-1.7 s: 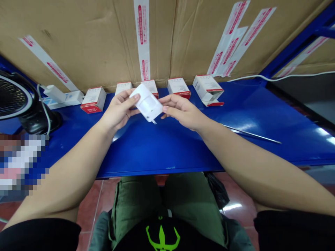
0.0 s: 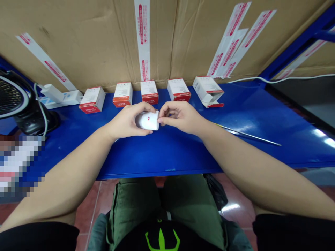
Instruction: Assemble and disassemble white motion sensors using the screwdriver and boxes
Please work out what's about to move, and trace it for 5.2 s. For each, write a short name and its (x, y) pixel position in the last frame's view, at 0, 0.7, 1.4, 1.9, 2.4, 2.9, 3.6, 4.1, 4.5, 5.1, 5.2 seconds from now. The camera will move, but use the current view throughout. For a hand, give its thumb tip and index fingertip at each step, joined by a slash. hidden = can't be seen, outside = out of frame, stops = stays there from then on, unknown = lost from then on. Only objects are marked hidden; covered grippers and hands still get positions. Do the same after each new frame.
white motion sensor: (148, 121) (150, 115) (152, 118) (144, 126) (137, 125) stops
long screwdriver with black and yellow handle: (232, 130) (232, 130) (232, 130) (229, 126) (224, 96) (200, 120) (196, 122) stops
left hand: (151, 132)/(154, 115) (154, 123)/(153, 109) (153, 124)/(158, 110) (149, 133)/(158, 120) (143, 132)/(149, 121) (150, 131)/(158, 118) (151, 131)/(155, 128) stops
right hand: (154, 124)/(160, 120) (161, 112)/(161, 114) (162, 110)/(161, 116) (187, 120)/(186, 115) (255, 80)/(253, 65) (208, 124)/(206, 124) (205, 125)/(203, 125) (204, 127)/(207, 125) (206, 121)/(205, 126) (201, 122)/(201, 126) (200, 124)/(201, 129)

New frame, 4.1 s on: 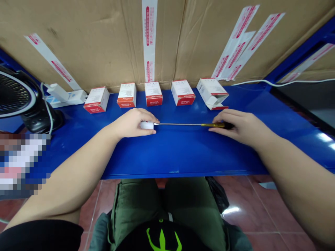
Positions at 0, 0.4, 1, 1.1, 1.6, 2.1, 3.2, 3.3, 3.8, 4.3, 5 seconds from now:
white motion sensor: (146, 125) (145, 125) (144, 125) (144, 125) (144, 126) (142, 126) (133, 127) stops
red and white cardboard box: (213, 93) (213, 93) (213, 93) (213, 93) (213, 93) (213, 93) (228, 80) (236, 63) (147, 113) (146, 114) (131, 86)
left hand: (155, 132)/(160, 128) (155, 132)/(159, 128) (155, 132)/(159, 128) (155, 133)/(159, 127) (153, 135)/(159, 127) (152, 133)/(157, 129) (148, 112)/(150, 112) (146, 109)/(147, 104) (155, 132)/(157, 97) (156, 122)/(156, 92) (142, 101)/(125, 66)
right hand: (209, 129)/(211, 128) (211, 123)/(210, 128) (206, 124)/(205, 128) (205, 126)/(205, 131) (204, 128)/(203, 133) (198, 126)/(196, 132) (233, 85)/(239, 81) (244, 78)/(251, 68) (169, 100)/(154, 103) (160, 121)/(154, 98) (156, 113)/(164, 88)

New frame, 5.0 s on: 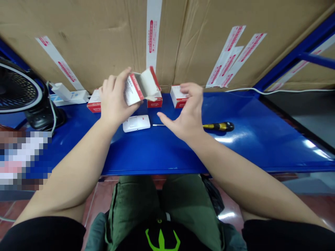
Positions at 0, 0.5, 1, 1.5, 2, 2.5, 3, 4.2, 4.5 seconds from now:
white motion sensor: (137, 123) (136, 135) (173, 92) (171, 97) hidden hidden hidden hidden hidden
red and white cardboard box: (136, 88) (134, 94) (143, 102) (150, 105) (151, 104) (151, 103) (154, 105) stops
left hand: (145, 102)/(130, 70) (137, 102)/(130, 75) (148, 110)/(147, 90) (153, 112)/(152, 89) (157, 112)/(150, 87) (158, 115)/(151, 84) (157, 118)/(152, 86) (155, 117)/(152, 92) (152, 114)/(154, 94)
right hand: (158, 114)/(165, 90) (143, 142)/(129, 127) (155, 106)/(170, 71) (169, 96)/(172, 93) (153, 115)/(154, 108) (159, 111)/(168, 86) (158, 110)/(163, 96) (158, 119)/(158, 98) (159, 109)/(159, 100)

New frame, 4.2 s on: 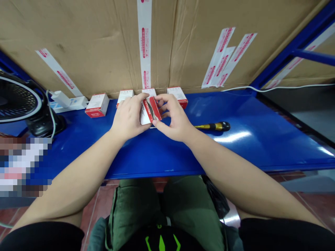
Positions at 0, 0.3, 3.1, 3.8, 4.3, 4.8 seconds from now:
red and white cardboard box: (149, 111) (148, 111) (209, 96) (209, 96) (210, 95) (212, 96)
orange-red and white cardboard box: (125, 96) (125, 96) (125, 96) (125, 96) (125, 96) (128, 102)
left hand: (151, 120)/(147, 96) (148, 117)/(148, 98) (104, 109)/(105, 103) (96, 101)/(91, 97) (112, 110)/(107, 98) (120, 110)/(121, 101)
right hand: (152, 122)/(151, 102) (153, 112)/(152, 103) (204, 99)/(211, 92) (201, 95)/(204, 90) (204, 96)/(206, 91) (178, 110)/(172, 102)

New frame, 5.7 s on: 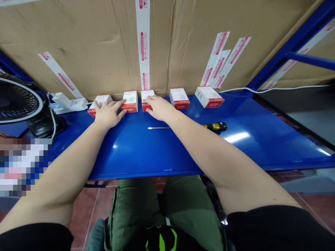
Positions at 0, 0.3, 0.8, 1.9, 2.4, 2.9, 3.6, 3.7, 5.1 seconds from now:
long screwdriver with black and yellow handle: (205, 127) (205, 127) (205, 127) (205, 127) (205, 127) (205, 127) (205, 127) (173, 120) (218, 125)
red and white cardboard box: (100, 105) (100, 105) (100, 105) (104, 102) (107, 102) (107, 102) (132, 121) (135, 124) (156, 137)
red and white cardboard box: (148, 100) (154, 101) (157, 100) stops
left hand: (125, 110)/(125, 101) (124, 110)/(124, 101) (123, 111)/(124, 101) (110, 111)/(112, 104) (112, 110)/(111, 102) (111, 106)/(111, 102) (126, 116)/(124, 117) (135, 127)/(130, 124) (153, 147)/(152, 130)
right hand: (148, 109)/(142, 102) (154, 107)/(149, 107) (158, 105)/(150, 104) (178, 107)/(179, 101) (199, 102)/(200, 95) unknown

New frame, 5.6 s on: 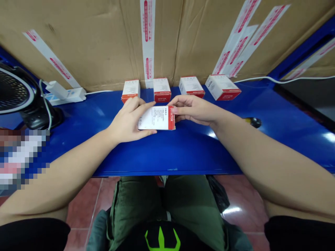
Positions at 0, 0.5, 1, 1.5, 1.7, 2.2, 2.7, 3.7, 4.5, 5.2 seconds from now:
red and white cardboard box: (157, 118) (150, 115) (150, 112) (146, 110) (145, 109) (145, 115) (141, 121) (106, 103) (104, 98) (104, 98)
white motion sensor in clear plastic bag: hidden hidden hidden (167, 106) (169, 104) (173, 109) (173, 117) (174, 127) (171, 125) (157, 111)
left hand: (155, 135)/(155, 104) (153, 131)/(150, 104) (150, 125)/(147, 102) (149, 126)/(143, 100) (147, 126)/(141, 99) (145, 128)/(142, 106) (138, 134)/(142, 114) (109, 107)/(106, 98) (121, 97)/(113, 87) (150, 129)/(150, 117)
right hand: (166, 115)/(168, 110) (172, 113)/(171, 113) (167, 115)/(164, 113) (173, 109)/(176, 111) (175, 106)/(179, 105) (165, 116)/(172, 100) (176, 120)/(175, 110) (181, 122)/(171, 114) (172, 124)/(168, 112) (160, 114)/(173, 99)

